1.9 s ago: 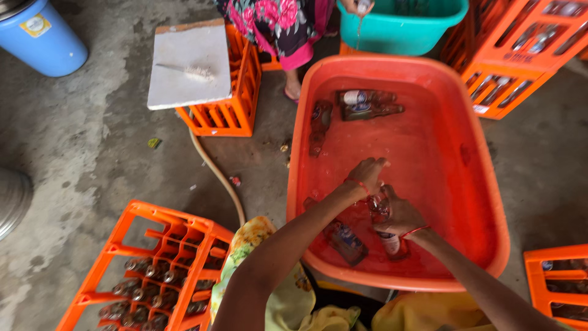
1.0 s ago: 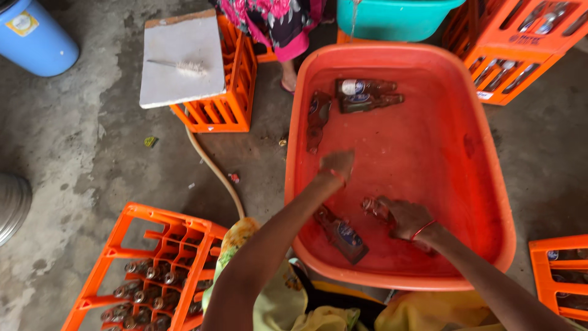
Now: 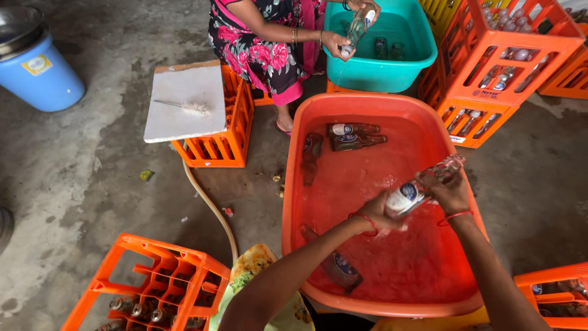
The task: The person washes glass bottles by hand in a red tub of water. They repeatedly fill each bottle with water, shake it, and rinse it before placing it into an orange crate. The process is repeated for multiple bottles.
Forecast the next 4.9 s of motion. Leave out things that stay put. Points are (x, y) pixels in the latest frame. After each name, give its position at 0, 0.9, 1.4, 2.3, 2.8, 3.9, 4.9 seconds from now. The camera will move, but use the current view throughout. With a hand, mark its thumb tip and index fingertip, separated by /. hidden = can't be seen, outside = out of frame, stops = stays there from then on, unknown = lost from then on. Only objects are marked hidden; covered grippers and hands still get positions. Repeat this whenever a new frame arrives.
clear glass bottle with blue and white label: (419, 188) (377, 154) (373, 154) (367, 157) (372, 161) (378, 162) (379, 163)
left hand: (406, 228)/(398, 193) (340, 136)/(344, 149) (335, 133)/(337, 146) (358, 138)/(346, 134) (369, 145)/(354, 134) (377, 153)/(364, 138) (380, 155)/(367, 139)
right hand: (423, 174)/(431, 173) (439, 155)/(427, 145) (438, 159)/(426, 156) (414, 172)/(413, 172) (411, 174)/(408, 176) (409, 169)/(404, 171) (411, 172)/(406, 176)

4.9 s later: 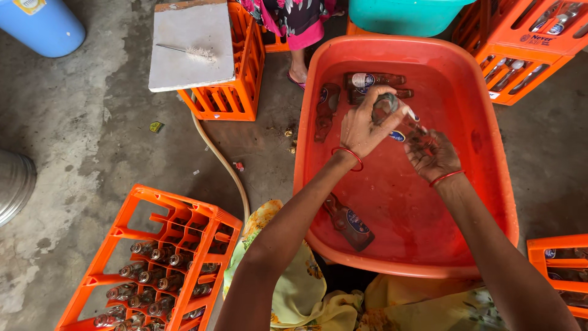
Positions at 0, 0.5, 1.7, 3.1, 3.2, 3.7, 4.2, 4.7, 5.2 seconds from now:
clear glass bottle with blue and white label: (399, 120) (386, 164) (430, 161) (400, 125) (400, 127) (394, 128) (420, 151) (428, 172) (404, 175)
left hand: (404, 112)/(390, 92) (397, 164)/(377, 139) (383, 203)/(376, 185) (391, 94)/(375, 98) (391, 96)/(370, 95) (398, 102)/(375, 89) (441, 157)/(435, 116) (445, 190)/(453, 157) (418, 188)/(428, 156)
right hand: (432, 131)/(427, 136) (406, 166)/(397, 169) (427, 149)/(439, 138) (443, 137)/(425, 133) (440, 139)/(424, 135) (427, 149)/(419, 146) (438, 150)/(422, 147) (449, 147)/(426, 146) (435, 153)/(424, 157)

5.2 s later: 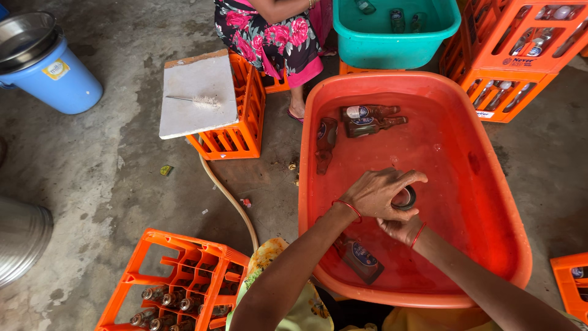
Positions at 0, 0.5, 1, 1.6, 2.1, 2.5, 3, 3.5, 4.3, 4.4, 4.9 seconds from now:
clear glass bottle with blue and white label: (401, 198) (419, 184) (422, 173) (419, 149) (411, 153) (425, 160) (428, 159) (419, 178) (385, 137) (339, 130) outside
left hand: (413, 210)/(420, 177) (422, 199)/(428, 163) (424, 190)/(439, 155) (369, 176)/(391, 136) (364, 154)/(401, 136) (409, 177)/(403, 119) (373, 131)/(366, 102) (388, 143)/(388, 119) (371, 119)/(366, 109) (317, 116)/(312, 102) outside
right hand: (431, 174)/(422, 179) (447, 163)/(441, 167) (440, 150)/(426, 154) (453, 136)/(429, 131) (434, 146)/(428, 142) (450, 155)/(445, 158) (461, 154)/(451, 155) (442, 148)/(439, 150) (398, 167)/(444, 112) (417, 178)/(437, 130) (411, 227)/(404, 202)

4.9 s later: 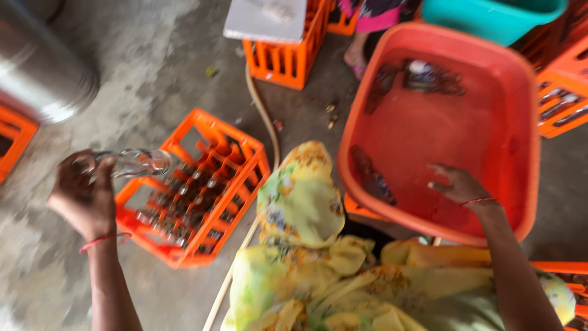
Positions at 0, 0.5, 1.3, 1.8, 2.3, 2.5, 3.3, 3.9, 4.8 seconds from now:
clear glass bottle with blue and white label: (124, 165) (87, 221) (178, 171) (218, 174) (228, 181) (228, 180) hidden hidden hidden
left hand: (109, 164)/(93, 160) (57, 223)/(43, 222) (172, 162)/(158, 159) (218, 168)/(212, 162) (241, 165)/(235, 166) (239, 171)/(239, 167) (267, 206)/(270, 198) (276, 202)/(283, 199) (307, 156)/(304, 142)
right hand: (429, 186)/(430, 164) (422, 190)/(420, 179) (446, 204)/(434, 198) (436, 202)/(422, 196) (437, 206)/(433, 199) (436, 205)/(434, 198) (418, 210)/(423, 198) (328, 256)/(346, 217) (367, 276)/(368, 237)

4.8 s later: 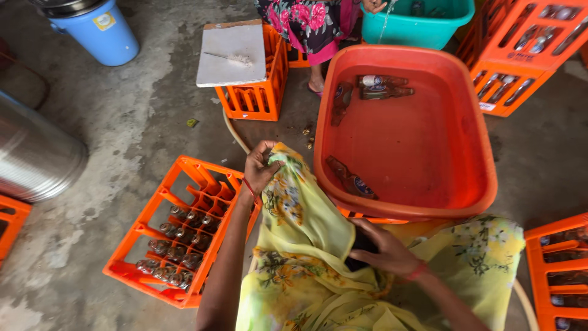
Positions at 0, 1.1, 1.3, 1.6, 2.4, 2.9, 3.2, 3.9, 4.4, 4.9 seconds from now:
left hand: (284, 158)/(280, 147) (267, 173)/(267, 169) (256, 169)/(261, 157) (246, 160)/(249, 144) (342, 300)/(369, 285) (232, 223)/(230, 222) (264, 225)/(265, 224) (324, 204)/(330, 187) (328, 214)/(334, 185) (288, 266)/(297, 256)
right hand: (355, 251)/(350, 219) (350, 263)/(354, 245) (353, 264)/(356, 248) (351, 265)/(350, 248) (357, 263)/(353, 244) (362, 243)/(356, 225) (336, 275)/(321, 259) (349, 285)/(349, 280) (332, 281)/(324, 274) (351, 272)/(347, 271)

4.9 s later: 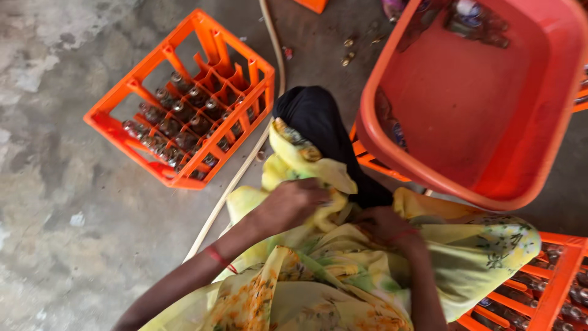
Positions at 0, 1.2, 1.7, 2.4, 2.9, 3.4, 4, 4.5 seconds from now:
left hand: (311, 205)/(324, 199) (513, 321)/(531, 300) (522, 308)/(516, 302) (428, 246)/(430, 234) (510, 213)/(514, 203) (454, 222)/(452, 217) (477, 195)/(490, 190) (476, 223)/(498, 216)
right hand: (361, 226)/(357, 223) outside unknown

